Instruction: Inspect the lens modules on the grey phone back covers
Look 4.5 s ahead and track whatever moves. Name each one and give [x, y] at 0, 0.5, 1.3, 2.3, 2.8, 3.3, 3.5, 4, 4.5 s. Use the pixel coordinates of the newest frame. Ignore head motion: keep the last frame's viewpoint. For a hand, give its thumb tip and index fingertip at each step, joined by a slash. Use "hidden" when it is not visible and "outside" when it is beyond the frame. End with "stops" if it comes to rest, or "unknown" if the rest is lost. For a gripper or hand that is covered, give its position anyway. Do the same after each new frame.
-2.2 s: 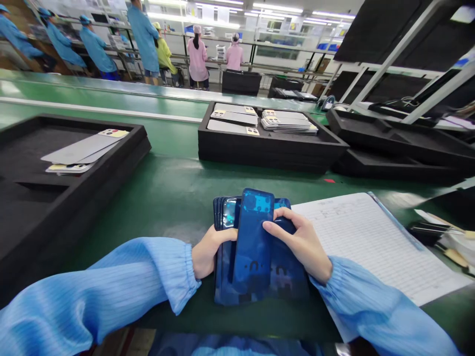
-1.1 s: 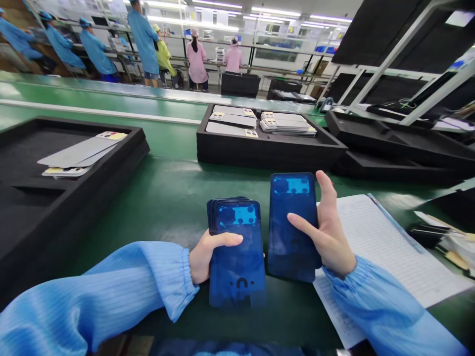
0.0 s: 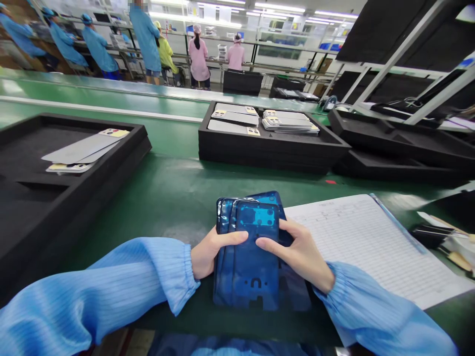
stack of grey phone back covers with blue film: [254, 252] [262, 240] [260, 246] [256, 255] [257, 250] [267, 239] [261, 245] [259, 254] [258, 257]
left hand: [247, 235]/[254, 223] [238, 231]/[246, 225] [247, 234]/[253, 221] [249, 237]/[254, 225] [240, 233]/[251, 227] [241, 233]/[245, 223] [246, 234]/[247, 220] [256, 243]/[256, 225] [255, 245]/[257, 226]
right hand: [258, 239]/[255, 229] [291, 212]/[287, 204] [280, 224]/[269, 217] [257, 234]/[256, 233] [265, 229]/[260, 222] [300, 206]/[310, 175] [286, 217]/[273, 207] [264, 234]/[263, 219] [261, 236]/[258, 227]

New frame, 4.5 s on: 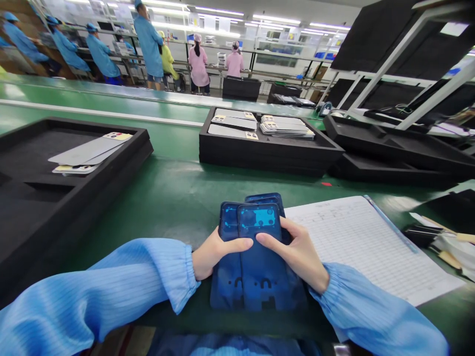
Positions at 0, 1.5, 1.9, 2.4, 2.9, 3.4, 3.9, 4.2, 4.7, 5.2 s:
stack of grey phone back covers with blue film: [256, 255] [253, 253] [253, 254] [257, 250] [265, 242] [256, 248] [255, 254] [265, 241] [263, 242] [255, 251]
left hand: [253, 243]/[255, 226] [252, 240]/[254, 225] [243, 233]/[250, 224] [244, 231]/[251, 224] [248, 234]/[249, 227] [249, 236]/[250, 225] [251, 238]/[253, 225] [237, 230]/[242, 229] [244, 233]/[258, 235] [252, 239]/[253, 225]
right hand: [258, 235]/[256, 227] [256, 238]/[253, 224] [256, 236]/[252, 227] [266, 229]/[264, 225] [290, 211]/[298, 190] [272, 224]/[263, 214] [260, 235]/[260, 226] [282, 216]/[284, 207] [293, 213]/[287, 191] [264, 232]/[264, 219]

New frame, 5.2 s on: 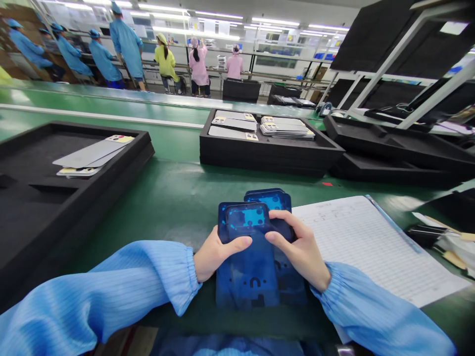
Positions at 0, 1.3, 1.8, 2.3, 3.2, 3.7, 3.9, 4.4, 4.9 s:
stack of grey phone back covers with blue film: [257, 251] [263, 243] [263, 245] [259, 249] [258, 254] [267, 250] [277, 241] [267, 246] [263, 252]
left hand: [253, 238]/[254, 225] [247, 233]/[256, 228] [245, 232]/[253, 229] [248, 232]/[252, 230] [252, 235]/[257, 231] [250, 233]/[257, 236] [249, 233]/[252, 239] [251, 235]/[256, 232] [253, 237]/[257, 234]
right hand: [265, 232]/[265, 219] [285, 213]/[284, 195] [298, 201]/[290, 199] [282, 211]/[282, 188] [258, 236]/[256, 221] [267, 225]/[268, 216] [292, 209]/[294, 199] [276, 220]/[283, 190] [273, 222]/[259, 221]

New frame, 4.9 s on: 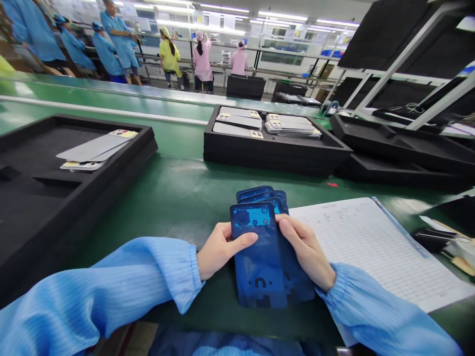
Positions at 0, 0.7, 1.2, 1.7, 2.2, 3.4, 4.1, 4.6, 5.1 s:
stack of grey phone back covers with blue film: [267, 251] [267, 253] [282, 225] [245, 213] [256, 214] [256, 225] [265, 216] [230, 238] [251, 242]
left hand: [258, 236]/[262, 233] [260, 240]/[258, 246] [248, 213]/[230, 202] [244, 230]/[236, 188] [240, 222]/[234, 197] [235, 219]/[238, 208] [257, 265]/[254, 202] unknown
right hand: [278, 222]/[263, 220] [261, 242]/[262, 228] [281, 212]/[277, 193] [267, 230]/[229, 205] [278, 225]/[268, 215] [270, 251]/[255, 218] [256, 252]/[271, 195] [242, 255]/[242, 215] [236, 297]/[245, 213]

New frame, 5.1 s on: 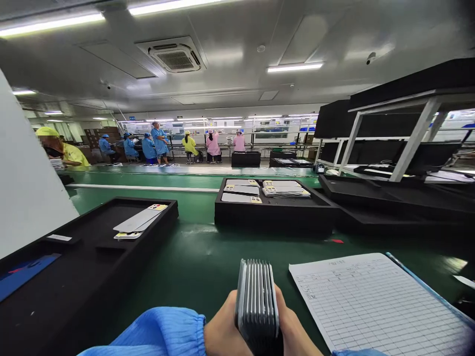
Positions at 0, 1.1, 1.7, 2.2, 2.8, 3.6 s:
stack of grey phone back covers with blue film: [258, 303] [263, 293] [265, 293] [261, 292] [260, 294] [256, 295]
left hand: outside/[283, 321] [253, 307]/[242, 246] [252, 300]/[242, 244] [252, 295]/[242, 243] [247, 290]/[242, 243] [254, 293]/[240, 247]
right hand: outside/[250, 272] outside/[246, 293] [271, 353]/[248, 288] [265, 352]/[245, 287] [269, 349]/[247, 293] [263, 353]/[245, 280]

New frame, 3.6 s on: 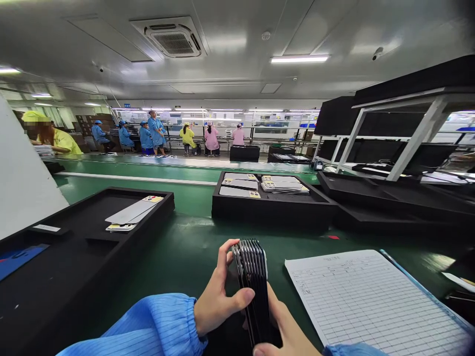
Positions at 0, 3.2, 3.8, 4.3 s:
right hand: [260, 351]/[242, 275] [260, 332]/[260, 271] [247, 353]/[244, 267] [277, 337]/[261, 262]

